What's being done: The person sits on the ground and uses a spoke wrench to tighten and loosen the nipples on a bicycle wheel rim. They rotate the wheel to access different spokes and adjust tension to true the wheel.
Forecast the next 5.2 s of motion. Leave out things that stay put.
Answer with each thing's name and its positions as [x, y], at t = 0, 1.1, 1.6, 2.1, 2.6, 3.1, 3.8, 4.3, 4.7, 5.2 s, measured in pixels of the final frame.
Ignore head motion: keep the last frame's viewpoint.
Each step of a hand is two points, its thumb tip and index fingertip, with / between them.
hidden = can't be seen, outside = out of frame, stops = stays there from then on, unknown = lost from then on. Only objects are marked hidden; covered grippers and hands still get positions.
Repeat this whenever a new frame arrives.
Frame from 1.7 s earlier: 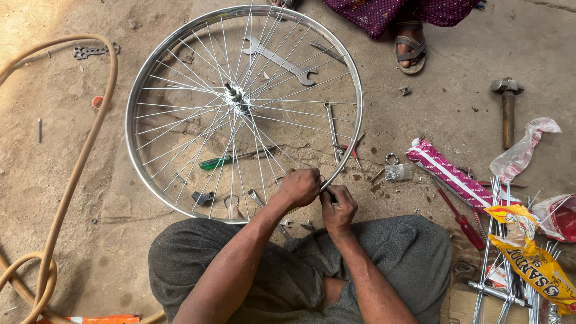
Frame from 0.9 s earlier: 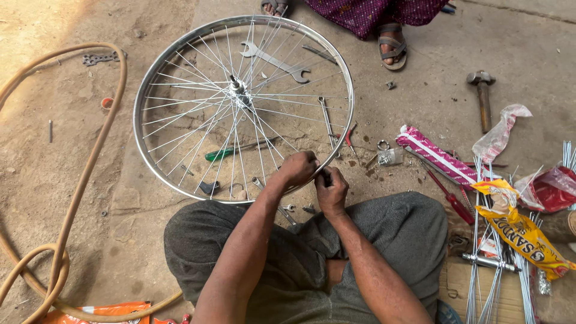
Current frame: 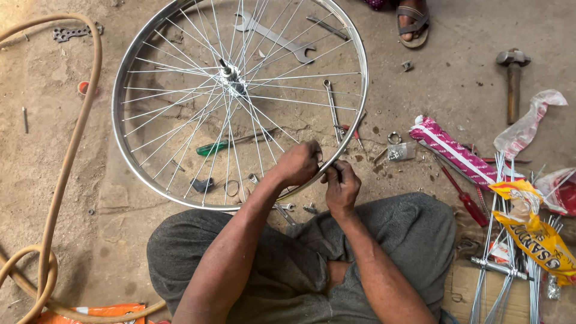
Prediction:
silver spoked bicycle wheel: [238, 92] [235, 90] [233, 89] [232, 88] [232, 88] [232, 87] [235, 90] [231, 91] [245, 94] [259, 89]
left hand: [315, 158]/[317, 158] [321, 159]/[320, 165] [314, 160]/[318, 164] [324, 157]/[315, 167] [322, 162]/[313, 169] [325, 159]/[316, 168] [324, 160]/[311, 171] [324, 162]/[313, 173] [330, 164]/[318, 178] [324, 178]/[320, 183]
right hand: [330, 168]/[330, 165] [326, 166]/[330, 164] [323, 169]/[327, 165] [325, 167]/[328, 167] [323, 169]/[326, 167] [325, 169]/[327, 168] [326, 170]/[327, 171] [335, 167]/[333, 169] [357, 169]/[345, 171] [345, 171]/[338, 160]

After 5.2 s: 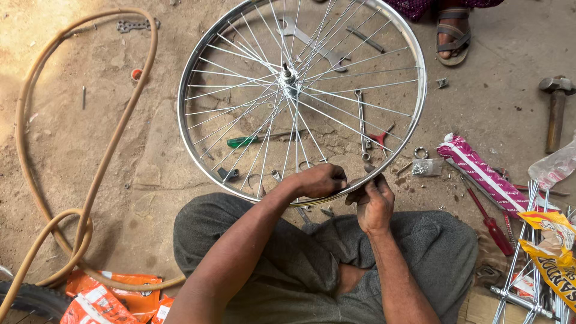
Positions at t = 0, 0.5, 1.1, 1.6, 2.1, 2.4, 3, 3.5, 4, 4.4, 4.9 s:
left hand: [350, 185]/[345, 190] [341, 178]/[326, 186] [340, 176]/[324, 184] [336, 179]/[322, 185] [336, 179]/[325, 187] [332, 183]/[318, 193] [317, 112]/[314, 117] [309, 111]/[311, 116] [305, 114]/[311, 119] [302, 114]/[305, 116] [314, 121]/[312, 114]
right hand: [372, 180]/[366, 169] [364, 184]/[363, 168] [357, 182]/[357, 167] [355, 183]/[356, 168] [355, 184]/[354, 170] [351, 189]/[349, 187] [372, 94]/[364, 97] [323, 63]/[317, 67] [334, 32]/[329, 41] [357, 136]/[344, 137] [340, 150]/[344, 133]

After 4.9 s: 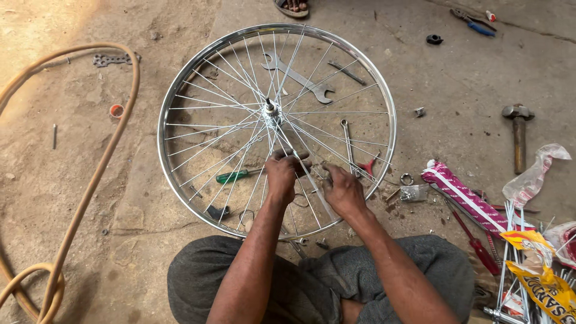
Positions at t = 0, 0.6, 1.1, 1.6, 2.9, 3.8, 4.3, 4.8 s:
small clear bag of spoke nipples: [413, 193] [413, 193] [420, 190] [406, 186] [405, 189] [398, 186] [395, 185] [385, 198]
left hand: [296, 157]/[294, 149] [305, 161]/[302, 156] [311, 211]/[298, 215] [335, 199]/[327, 205] [343, 197]/[335, 200] [346, 198]/[338, 200] [343, 194]/[339, 200] [341, 195]/[336, 199]
right hand: [323, 183]/[326, 166] [319, 213]/[320, 193] [430, 186]/[431, 182] [398, 190]/[409, 183] [396, 187]/[400, 180] [403, 184]/[395, 176] [397, 185]/[397, 180] [407, 187]/[407, 185]

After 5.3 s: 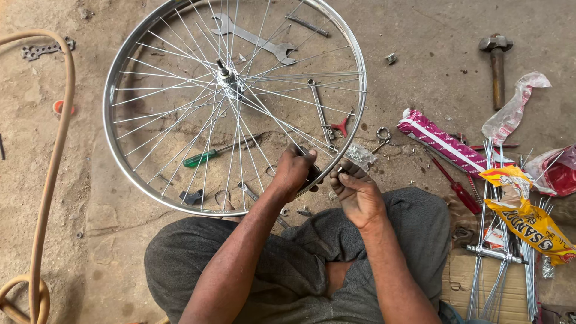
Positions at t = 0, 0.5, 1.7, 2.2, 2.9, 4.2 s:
left hand: [312, 150]/[309, 156] [321, 157]/[313, 161] [323, 156]/[315, 157] [324, 155]/[318, 158] [317, 154]/[312, 164] [324, 169]/[318, 175]
right hand: [344, 176]/[344, 167] [344, 172]/[343, 168] [327, 183]/[330, 180] [330, 178]/[334, 176] [329, 175]/[338, 168] [324, 175]/[325, 171]

